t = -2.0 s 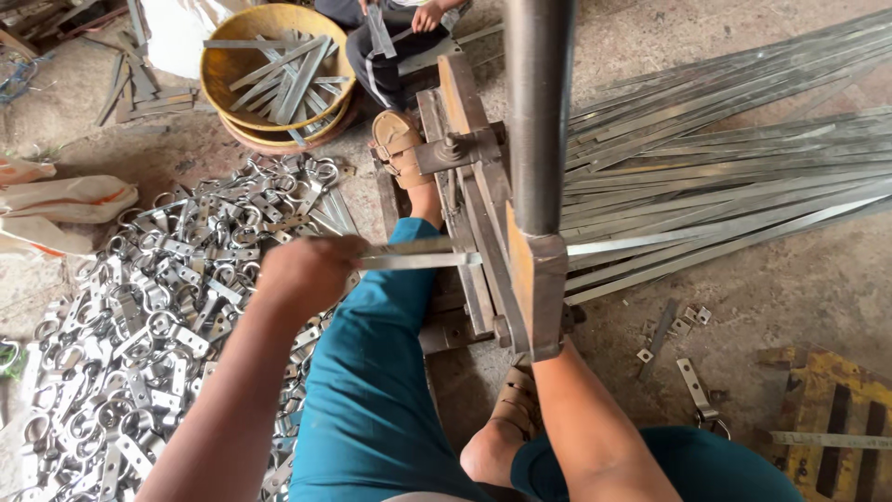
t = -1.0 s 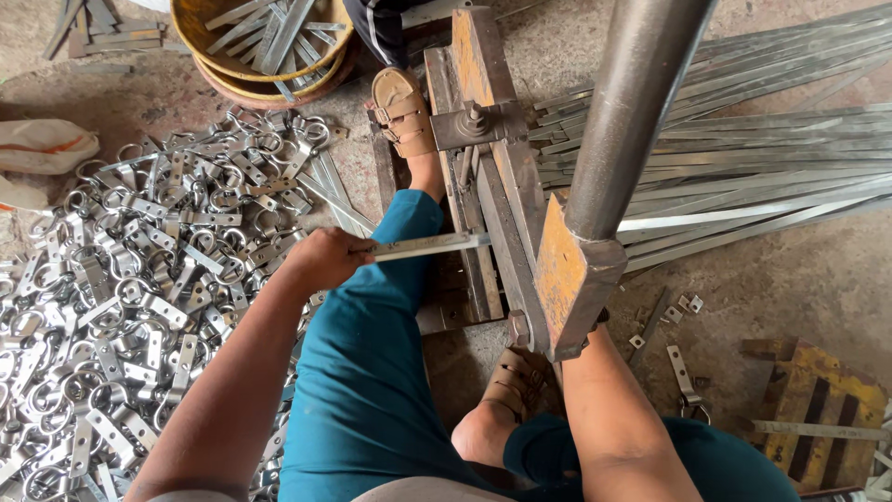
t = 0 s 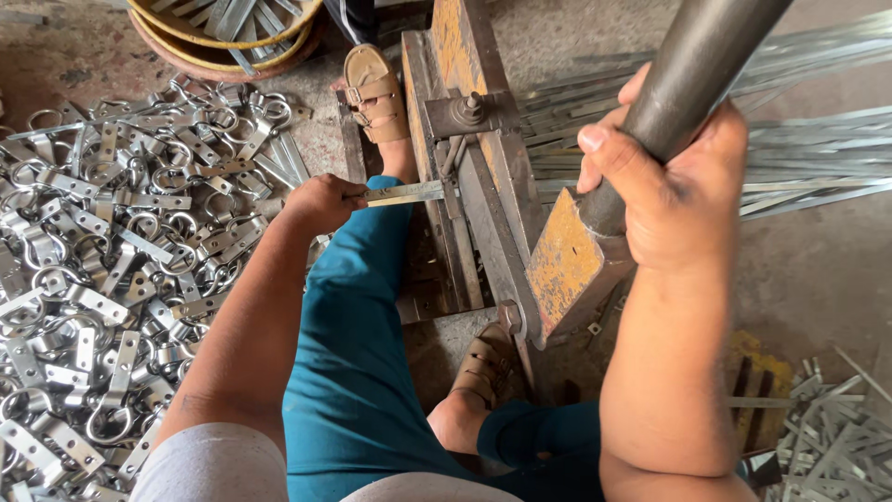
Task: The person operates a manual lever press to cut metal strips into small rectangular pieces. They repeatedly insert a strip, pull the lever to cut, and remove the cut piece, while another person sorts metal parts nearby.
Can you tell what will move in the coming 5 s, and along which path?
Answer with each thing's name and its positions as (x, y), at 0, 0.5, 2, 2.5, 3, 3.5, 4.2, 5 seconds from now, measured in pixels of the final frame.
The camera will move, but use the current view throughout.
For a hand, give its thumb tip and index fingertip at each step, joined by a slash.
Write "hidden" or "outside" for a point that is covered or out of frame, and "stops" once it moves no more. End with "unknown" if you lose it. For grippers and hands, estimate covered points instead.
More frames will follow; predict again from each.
steel press lever handle: (676, 105) outside outside outside outside (687, 123) (696, 127) (674, 75)
short metal template strip: (397, 195) (398, 194) (398, 198) (395, 213) (314, 202) (249, 131) (656, 87) (603, 34)
left hand: (365, 204)/(364, 190) (367, 204)/(367, 191) (364, 209)/(361, 195) (361, 237)/(356, 230) (310, 226)/(314, 234) (261, 167)/(263, 173) (662, 189)/(620, 98) (628, 161)/(597, 131)
right hand: (596, 135)/(629, 103) (686, 432)/(717, 430) (653, 415)/(688, 423) (644, 488)/(677, 499) (670, 328)/(697, 323) (605, 154)/(624, 161) (592, 270)/(562, 249) (555, 297)/(553, 279)

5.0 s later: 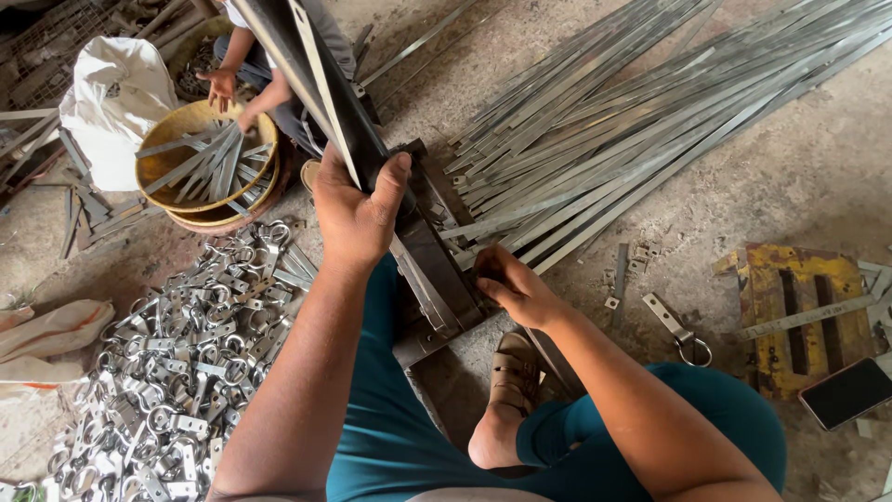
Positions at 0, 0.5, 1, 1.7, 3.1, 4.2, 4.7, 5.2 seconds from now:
steel press lever handle: (330, 105) (338, 107) (338, 107) (338, 107) (338, 107) (506, 281) (570, 352) (560, 346)
short metal template strip: (325, 95) (342, 133) (319, 278) (317, 251) (364, 267) (361, 250) (367, 268) (293, 274)
long metal strip: (516, 216) (516, 216) (525, 209) (589, 153) (564, 132) (244, 278) stops
left hand: (405, 158)/(380, 148) (375, 209)/(358, 190) (330, 301)/(336, 287) (307, 298)/(304, 289) (338, 289)/(339, 276) (338, 268)/(339, 257) (356, 297)/(353, 287) (310, 299)/(310, 306)
right hand: (480, 282)/(477, 267) (476, 284)/(478, 273) (521, 219)/(513, 217) (523, 188)/(520, 198) (488, 217)/(474, 231) (476, 288)/(482, 264) (516, 326)/(522, 316) (525, 317)/(531, 313)

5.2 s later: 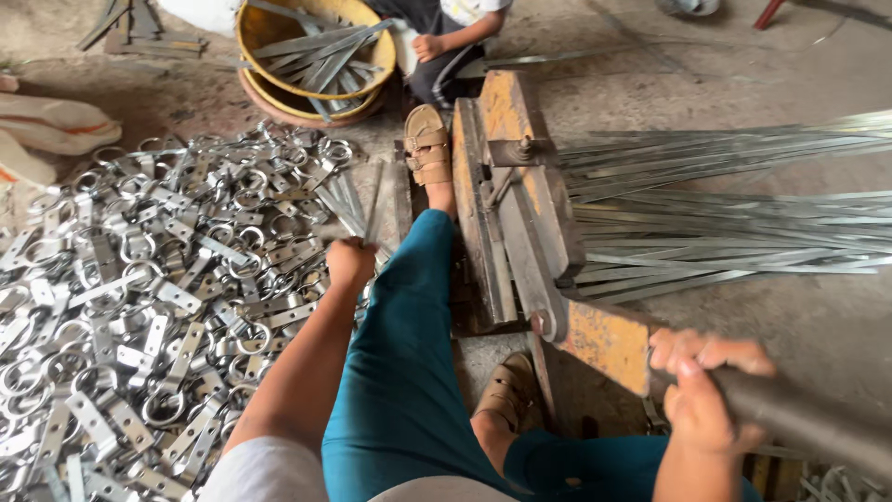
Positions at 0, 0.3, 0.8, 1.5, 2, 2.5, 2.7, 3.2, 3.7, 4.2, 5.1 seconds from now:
steel press lever handle: (774, 407) (732, 234) (688, 124) (690, 125) (690, 125) (690, 125) (690, 125) (690, 125) (690, 125) (690, 125) (699, 134)
short metal template strip: (374, 206) (332, 166) (429, 213) (412, 204) (424, 189) (464, 213) (456, 255) (450, 270) (445, 263) (442, 229) (446, 224)
long metal strip: (669, 261) (654, 264) (638, 268) (626, 270) (721, 260) (674, 281) (641, 295) (646, 282) (659, 263) (606, 226) (671, 267)
left hand: (378, 238)/(371, 244) (343, 192)/(344, 196) (404, 235)/(402, 228) (393, 230)/(389, 218) (394, 223)/(394, 207) (409, 227)/(416, 214) (399, 249)/(410, 249) (406, 270)/(411, 262) (399, 269)/(405, 259) (410, 233)/(416, 226) (418, 228)/(422, 221)
right hand: (690, 364)/(704, 364) (664, 245)/(679, 244) (612, 157)/(628, 165) (589, 257)/(586, 266) (600, 249)/(589, 257) (555, 268)/(543, 276) (539, 276)/(528, 285) (538, 283)/(528, 292) (578, 237)/(565, 245) (591, 245)/(579, 252) (631, 204)/(648, 189)

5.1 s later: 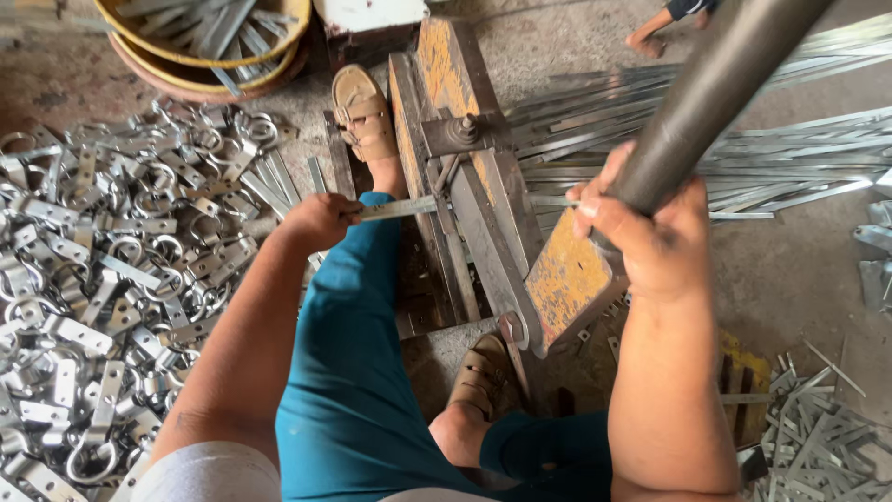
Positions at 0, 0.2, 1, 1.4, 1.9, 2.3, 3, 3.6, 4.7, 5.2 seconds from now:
steel press lever handle: (683, 125) (769, 251) outside (773, 449) (710, 138) (656, 123) (640, 94) stops
short metal template strip: (390, 209) (393, 208) (399, 239) (299, 196) (318, 179) (332, 185) (347, 196) (375, 179) (390, 242) (395, 211)
long metal strip: (557, 206) (557, 206) (557, 206) (557, 206) hidden hidden (620, 215) (599, 246) (623, 232) (550, 195)
left hand: (357, 218)/(362, 208) (358, 217)/(363, 205) (371, 260)/(367, 240) (310, 231)/(306, 235) (311, 197)/(307, 193) (317, 221)/(312, 211) (332, 224)/(325, 210) (330, 215)/(328, 193) (344, 258)/(349, 242) (359, 222)/(363, 209)
right hand: (595, 206)/(615, 185) (628, 286)/(646, 266) (652, 433)/(661, 424) (670, 381)/(666, 373) (599, 198)/(607, 209) (599, 198)/(579, 141) (546, 204)/(542, 217) (496, 253)/(488, 253) (499, 207)/(485, 210) (574, 162)/(542, 160)

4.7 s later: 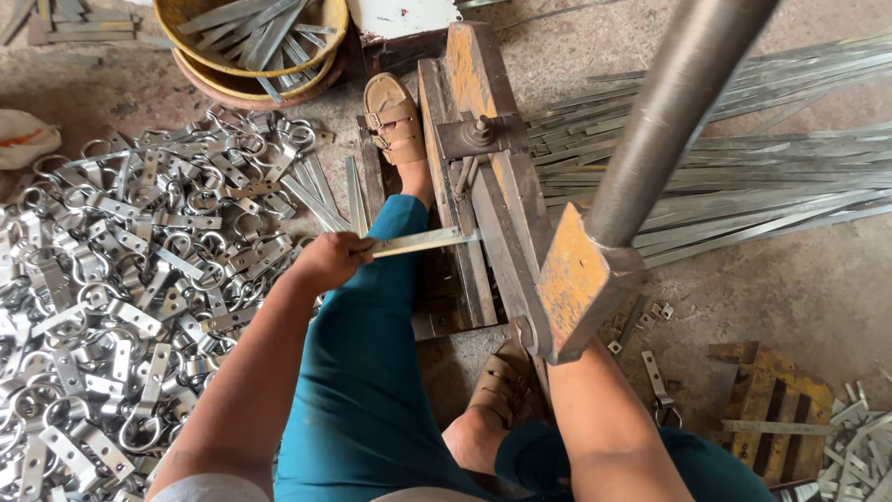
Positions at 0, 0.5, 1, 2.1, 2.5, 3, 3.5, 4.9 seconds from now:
steel press lever handle: (666, 123) (666, 123) (728, 130) (741, 182) (663, 122) stops
short metal template strip: (414, 243) (420, 212) (419, 207) (282, 161) (363, 197) (372, 202) (327, 228) (430, 266)
long metal strip: (648, 237) (548, 193) (548, 193) hidden hidden (647, 273) (646, 272) (643, 243)
left hand: (369, 257)/(375, 241) (384, 222)/(389, 210) (389, 218)/(392, 205) (293, 198)/(297, 194) (346, 228)/(346, 218) (348, 238)/(343, 220) (339, 231)/(329, 219) (388, 274)/(398, 260)
right hand: (524, 209)/(511, 213) (598, 162)/(566, 162) (627, 195)/(664, 164) (639, 195)/(662, 204) (594, 136)/(606, 122) (620, 257)/(611, 263) (605, 258)/(594, 266) (538, 251)/(518, 269)

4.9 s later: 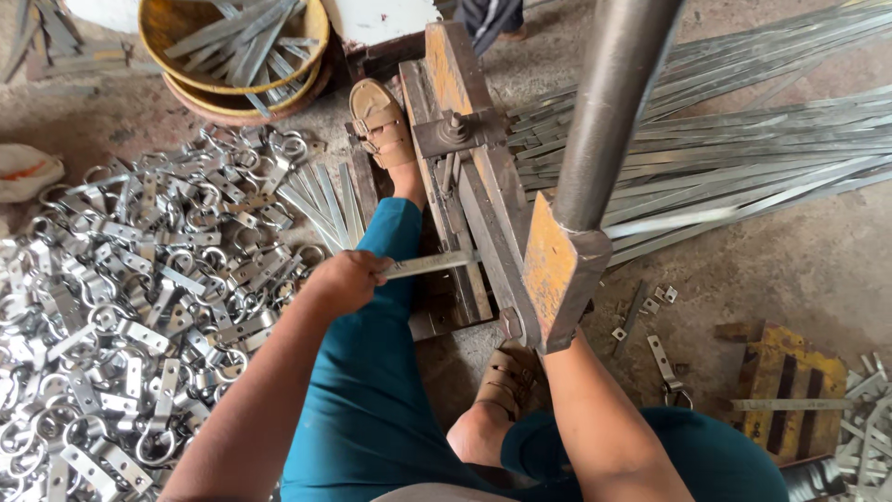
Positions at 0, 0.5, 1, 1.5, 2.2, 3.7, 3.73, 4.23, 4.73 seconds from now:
steel press lever handle: (609, 114) (609, 114) (609, 114) (628, 88) (650, 83) (631, 75) (633, 77) (567, 120) (567, 120)
short metal template strip: (422, 265) (409, 218) (412, 214) (413, 214) (411, 210) (324, 204) (324, 204) (372, 214) (333, 234)
long metal strip: (634, 227) (580, 185) hidden hidden hidden hidden hidden (616, 264) (597, 259)
left hand: (381, 276)/(390, 262) (373, 230)/(382, 216) (379, 228)/(387, 215) (377, 229)/(386, 216) (379, 223)/(388, 212) (321, 210)/(322, 207) (328, 213)/(325, 210) (352, 246)/(349, 233) (343, 236)/(331, 229)
right hand: (530, 243)/(513, 262) (507, 176)/(490, 203) (604, 100)/(568, 128) (602, 99)/(622, 59) (604, 109)/(624, 73) (578, 103)/(596, 119) (574, 97)/(593, 116) (700, 141)/(684, 113) (598, 256)/(594, 260)

